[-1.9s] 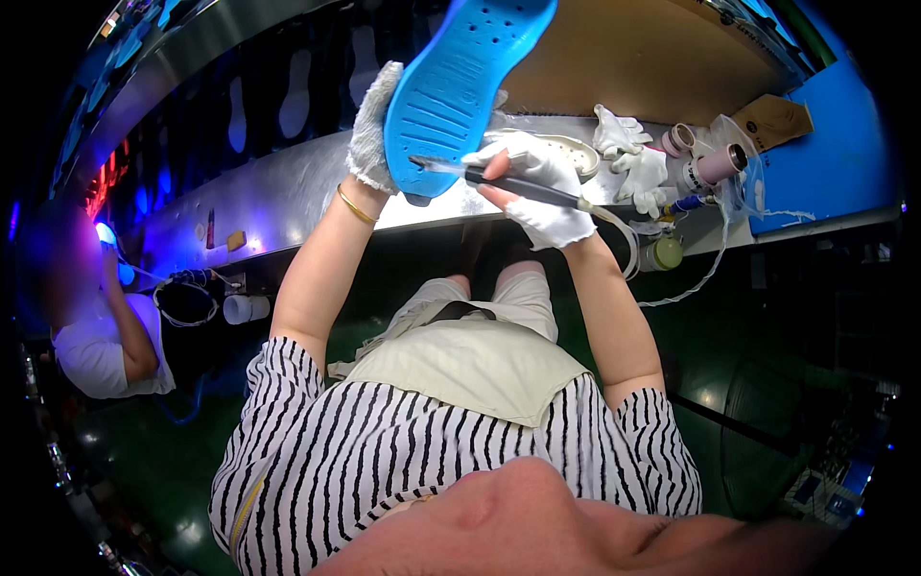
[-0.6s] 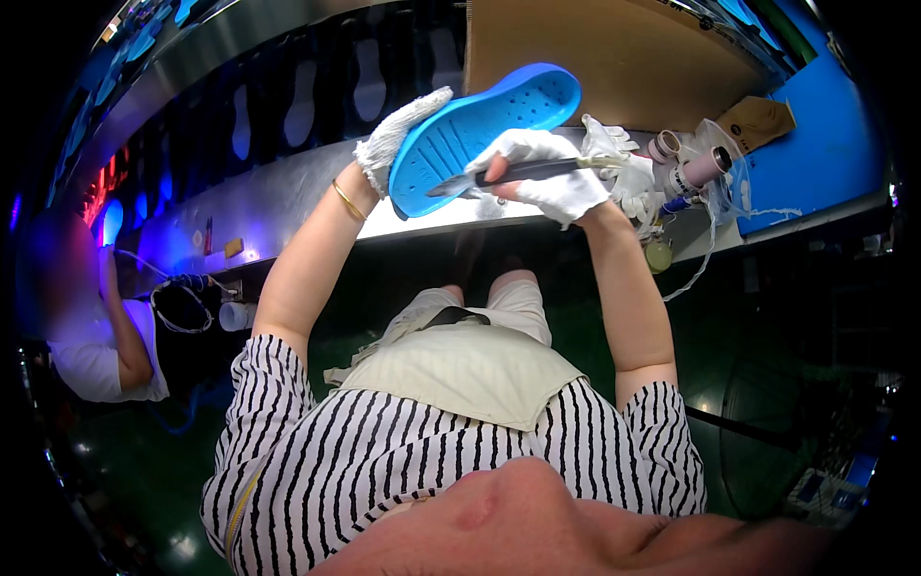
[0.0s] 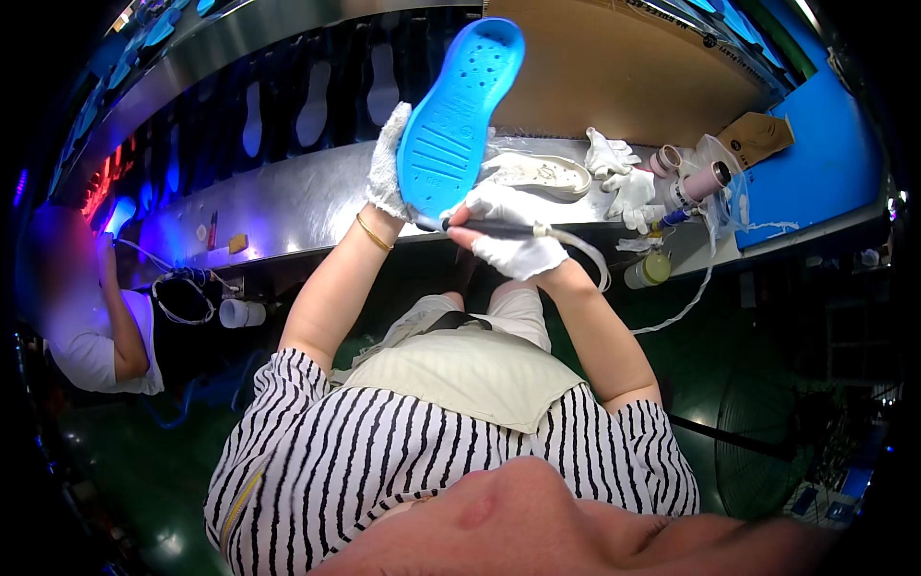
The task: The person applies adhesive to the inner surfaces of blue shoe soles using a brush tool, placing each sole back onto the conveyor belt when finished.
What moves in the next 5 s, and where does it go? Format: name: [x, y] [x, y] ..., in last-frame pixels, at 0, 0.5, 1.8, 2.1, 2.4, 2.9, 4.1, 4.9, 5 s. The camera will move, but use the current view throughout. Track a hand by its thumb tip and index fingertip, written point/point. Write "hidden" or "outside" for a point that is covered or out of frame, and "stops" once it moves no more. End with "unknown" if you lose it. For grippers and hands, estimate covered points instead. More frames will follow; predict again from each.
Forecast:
black-handled adhesive brush with hose: [486, 228] [497, 190] [618, 158] [630, 160] [607, 168] [561, 168] [487, 183] [498, 237] [489, 245]
blue shoe sole: [455, 118] [451, 132] [474, 18] outside outside outside hidden hidden hidden
blue shoe sole: hidden hidden outside outside outside outside [443, 231] [447, 235] [444, 216]
left hand: [404, 106]/[468, 112] [401, 130]/[456, 128] outside outside outside [128, 25]/outside [378, 179]/[439, 166] [398, 206]/[456, 212] [396, 195]/[455, 200]
right hand: [459, 231]/[462, 216] [463, 194]/[473, 185] [590, 160]/[596, 150] [604, 157]/[614, 145] [590, 169]/[597, 158] [551, 173]/[559, 158] [454, 188]/[463, 172] [478, 244]/[483, 233] [474, 245]/[479, 233]

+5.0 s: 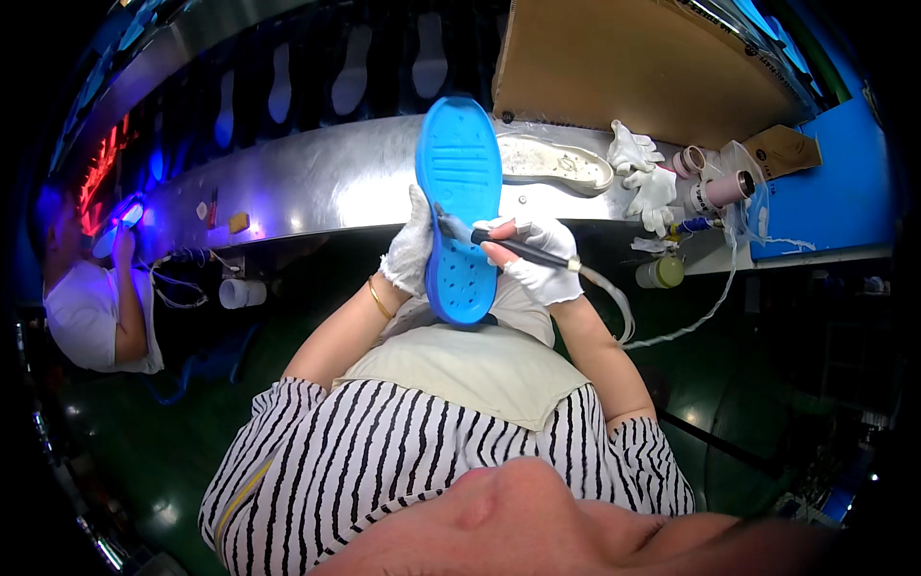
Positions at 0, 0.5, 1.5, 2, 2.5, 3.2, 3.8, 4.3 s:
black-handled adhesive brush with hose: [508, 245] [512, 188] [522, 207] [529, 181] [532, 172] [549, 146] [511, 195] [540, 161]
blue shoe sole: [460, 209] [410, 115] [483, 91] [480, 117] [465, 117] [479, 201] [462, 168] [462, 133]
left hand: [410, 183]/[472, 189] [342, 132]/[447, 89] [421, 97]/[488, 85] [483, 71]/[493, 101] [467, 67]/[487, 101] [440, 150]/[493, 150] [409, 119]/[475, 119] [384, 122]/[474, 110]
right hand: [492, 243]/[498, 231] [477, 205]/[484, 189] [502, 225]/[501, 213] [503, 199]/[503, 188] [511, 189]/[510, 178] [518, 143]/[533, 134] [484, 202]/[493, 178] [520, 162]/[529, 152]

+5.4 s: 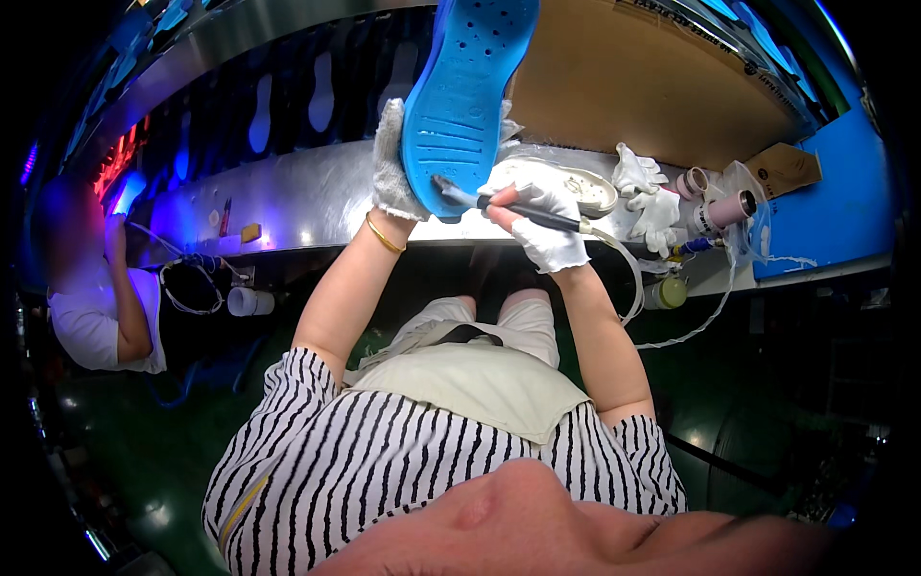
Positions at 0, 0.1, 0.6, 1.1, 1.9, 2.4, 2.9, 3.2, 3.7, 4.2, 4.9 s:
black-handled adhesive brush with hose: [512, 210] [508, 227] [502, 221] [545, 205] [491, 250] [550, 178] [556, 179] [562, 234] [611, 189] [607, 196] [596, 191]
blue shoe sole: [460, 98] [463, 94] [512, 137] [520, 184] [480, 147] [492, 163] [485, 161] [493, 144] outside stops
left hand: [378, 102]/[478, 90] [379, 96]/[477, 86] [458, 98]/[491, 123] [495, 128]/[507, 157] [421, 140]/[476, 139] [432, 155]/[492, 151] [425, 142]/[479, 146] [429, 120]/[480, 134] outside [293, 461]/[366, 444] [297, 457]/[325, 464]
right hand: [491, 216]/[497, 207] [485, 237]/[490, 227] [488, 233]/[486, 222] [520, 229]/[517, 221] [463, 247]/[472, 235] [525, 166]/[529, 161] [527, 190]/[531, 176] [547, 232]/[543, 223] [605, 194]/[613, 182] [586, 196]/[594, 181] [581, 189]/[587, 175]

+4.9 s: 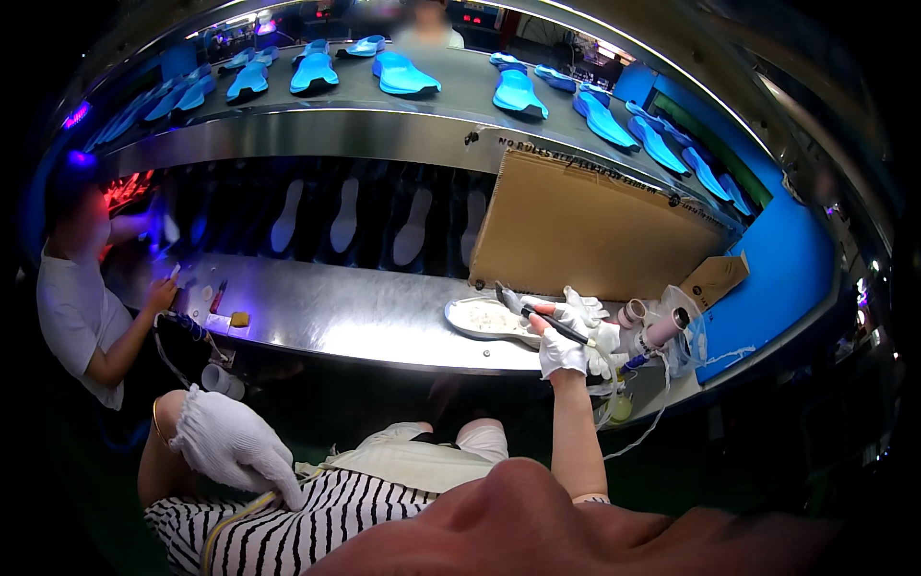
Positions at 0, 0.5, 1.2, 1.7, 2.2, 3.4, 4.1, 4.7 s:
black-handled adhesive brush with hose: [544, 318] [538, 317] [558, 324] [555, 317] [543, 322] [478, 340] [481, 364] [466, 348]
blue shoe sole: [403, 75] [403, 75] [417, 74] [377, 55] [408, 360] [435, 355] [435, 360] [421, 283]
left hand: [274, 495]/[300, 508] [346, 444]/[377, 401] [434, 97]/[431, 85] [327, 38]/[335, 32] [399, 256]/[428, 284] [399, 296]/[442, 303] [399, 328]/[449, 351] [375, 272]/[449, 274]
right hand: [532, 317]/[537, 306] [535, 320]/[539, 310] [544, 326]/[550, 314] [541, 317]/[549, 306] [530, 322]/[539, 310] [452, 344]/[461, 328] [471, 367]/[473, 363] [448, 353]/[453, 344]

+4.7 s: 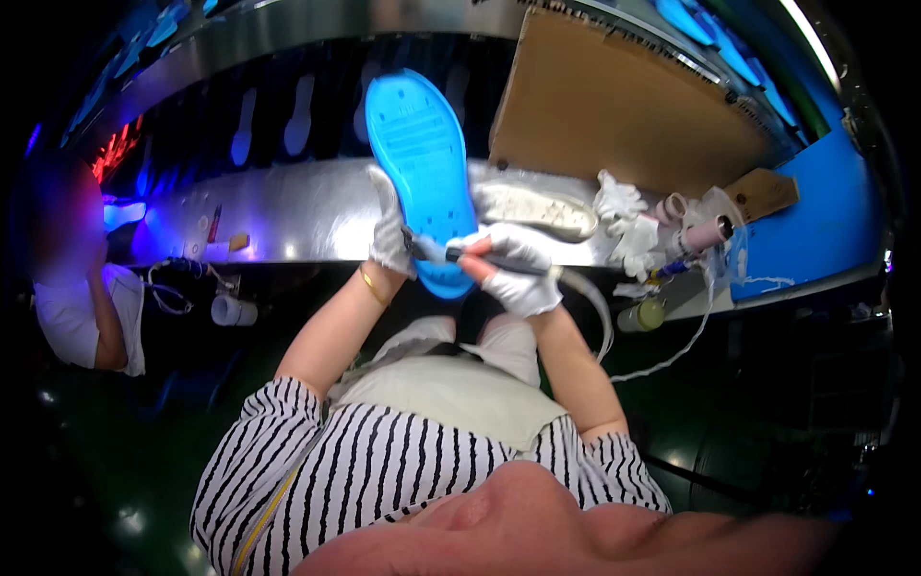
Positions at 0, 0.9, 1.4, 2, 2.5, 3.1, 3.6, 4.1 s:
black-handled adhesive brush with hose: [485, 258] [491, 242] [486, 247] [504, 212] [508, 209] [505, 226] [492, 257] [496, 256]
blue shoe sole: [424, 180] [434, 152] [464, 170] [452, 175] [400, 207] [462, 231] [445, 199] [455, 163]
left hand: [365, 173]/[460, 163] [357, 160]/[461, 124] [461, 127]/[481, 149] [462, 127]/[469, 148] [372, 145]/[431, 166] [420, 183]/[464, 188] [398, 150]/[453, 155] [394, 157]/[465, 155]
right hand: [463, 264]/[469, 254] [477, 250]/[481, 241] [468, 262]/[468, 251] [489, 224]/[491, 219] [490, 215]/[501, 200] [485, 226]/[495, 214] [469, 264]/[473, 247] [476, 258]/[481, 247]

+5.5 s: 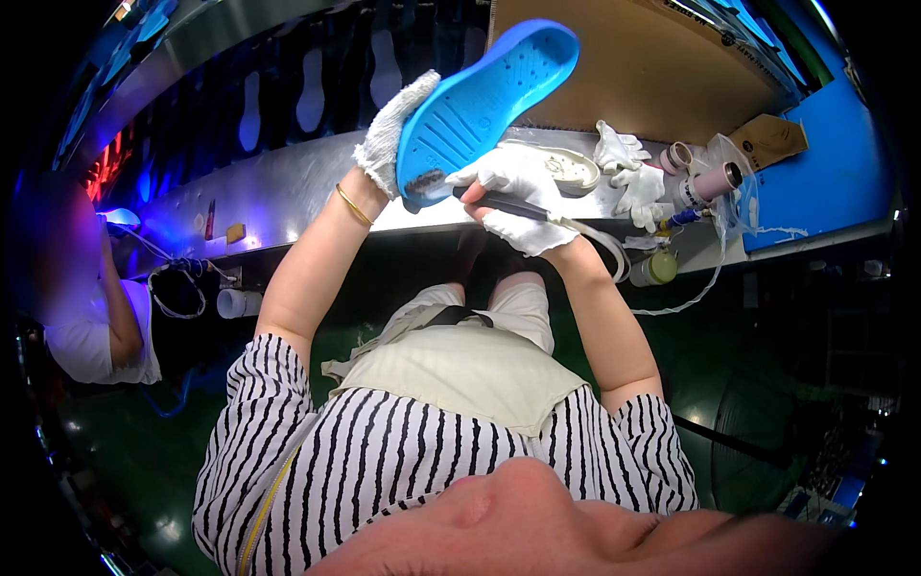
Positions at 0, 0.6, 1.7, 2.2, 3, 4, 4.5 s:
black-handled adhesive brush with hose: [489, 196] [535, 184] [471, 221] [489, 201] [549, 166] [505, 232] [585, 156]
blue shoe sole: [482, 108] [492, 159] [452, 150] [462, 148] [469, 156] [446, 145] [453, 115]
left hand: [424, 75]/[465, 98] [479, 109]/[493, 140] [409, 148]/[456, 141] [414, 157]/[461, 147] [426, 155]/[474, 152] [400, 140]/[455, 137] [388, 106]/[458, 107]
right hand: [478, 210]/[475, 199] [527, 206]/[519, 202] [452, 224]/[458, 212] [466, 201]/[473, 185] [524, 163]/[536, 153] [486, 236]/[488, 222] [576, 157]/[584, 143]

